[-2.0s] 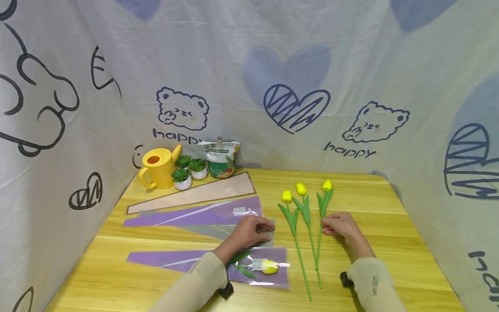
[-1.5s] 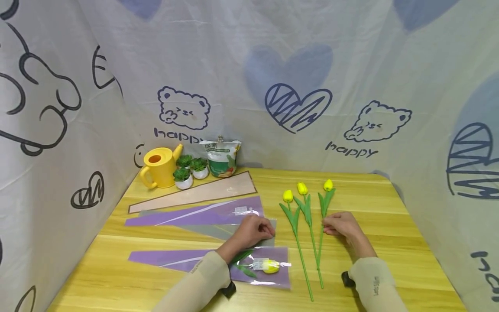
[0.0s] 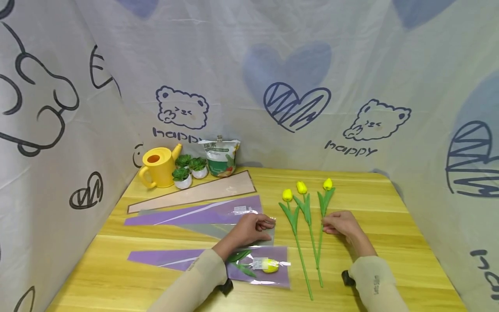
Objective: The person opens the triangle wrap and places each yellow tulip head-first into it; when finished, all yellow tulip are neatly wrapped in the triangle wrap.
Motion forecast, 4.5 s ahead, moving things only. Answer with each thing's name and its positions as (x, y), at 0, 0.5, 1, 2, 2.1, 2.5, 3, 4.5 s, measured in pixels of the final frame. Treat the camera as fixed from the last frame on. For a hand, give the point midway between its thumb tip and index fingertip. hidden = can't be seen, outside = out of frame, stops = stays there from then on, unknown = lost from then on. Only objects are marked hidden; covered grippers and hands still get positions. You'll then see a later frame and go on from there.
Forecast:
yellow tulip: (323, 218) (323, 218) (322, 218) (331, 211) (332, 209) (330, 204) (331, 203) (326, 207)
right hand: (317, 217) (317, 218) (317, 217) (326, 209) (326, 207) (322, 204) (321, 203) (314, 206)

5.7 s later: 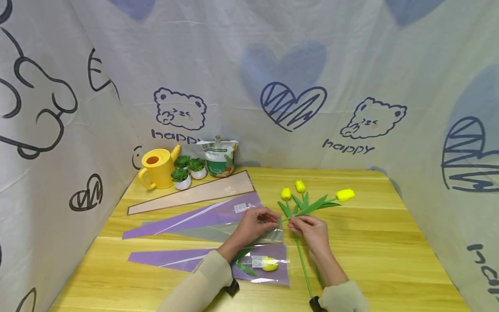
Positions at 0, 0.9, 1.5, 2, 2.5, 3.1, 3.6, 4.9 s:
yellow tulip: (298, 215) (290, 216) (289, 216) (286, 222) (286, 224) stops
right hand: (287, 215) (280, 216) (278, 217) (277, 222) (277, 222) (300, 207) (316, 201) (313, 223)

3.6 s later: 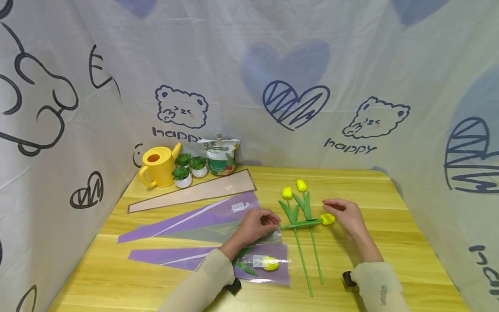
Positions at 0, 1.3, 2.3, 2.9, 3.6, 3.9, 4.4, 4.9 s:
yellow tulip: (286, 227) (287, 227) (275, 227) (266, 227) (259, 229) stops
right hand: (318, 200) (314, 223) (302, 222) (293, 223) (286, 224) stops

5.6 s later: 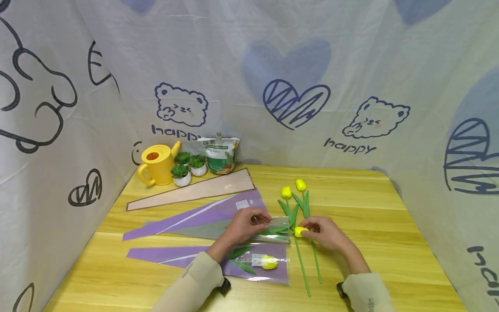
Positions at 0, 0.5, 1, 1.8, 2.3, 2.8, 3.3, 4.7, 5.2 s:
yellow tulip: (259, 231) (258, 229) (250, 229) (238, 229) (236, 229) (234, 229) (232, 230) (225, 231) (225, 231)
left hand: (268, 220) (267, 220) (270, 219) (270, 219) (271, 219) (271, 220) (269, 221) (247, 227) (247, 227)
right hand: (296, 227) (296, 221) (289, 222) (282, 223) (280, 221) (279, 221) (291, 218) (281, 227) (285, 223)

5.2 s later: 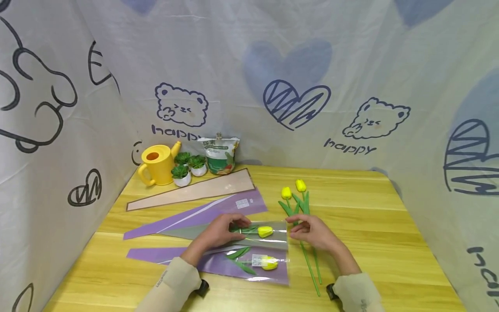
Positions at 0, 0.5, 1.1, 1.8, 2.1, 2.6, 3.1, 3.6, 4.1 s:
right hand: (285, 224) (303, 215) (308, 219) (307, 222) stops

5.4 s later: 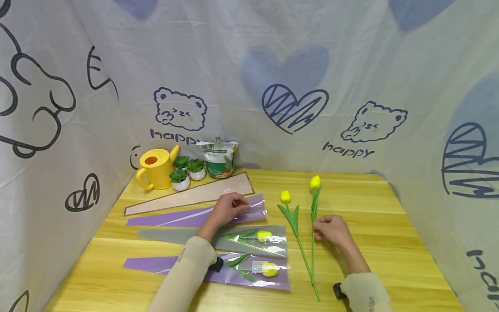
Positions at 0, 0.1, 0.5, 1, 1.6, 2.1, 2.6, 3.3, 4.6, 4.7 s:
yellow tulip: (313, 226) (315, 224) (318, 218) (322, 210) (332, 200) (340, 200) (331, 201) (308, 206) (288, 212) (289, 212)
purple triangle wrap: (207, 216) (208, 216) (210, 215) (212, 216) (215, 215) (217, 215) (218, 215) (220, 215) stops
left hand: (247, 204) (247, 204) (248, 204) (250, 205) (253, 209) (255, 210) (256, 210) (259, 210) (264, 212) (264, 212)
right hand: (309, 222) (310, 220) (313, 214) (316, 210) (322, 202) (329, 199) (321, 199) (300, 204) (280, 210) (281, 210)

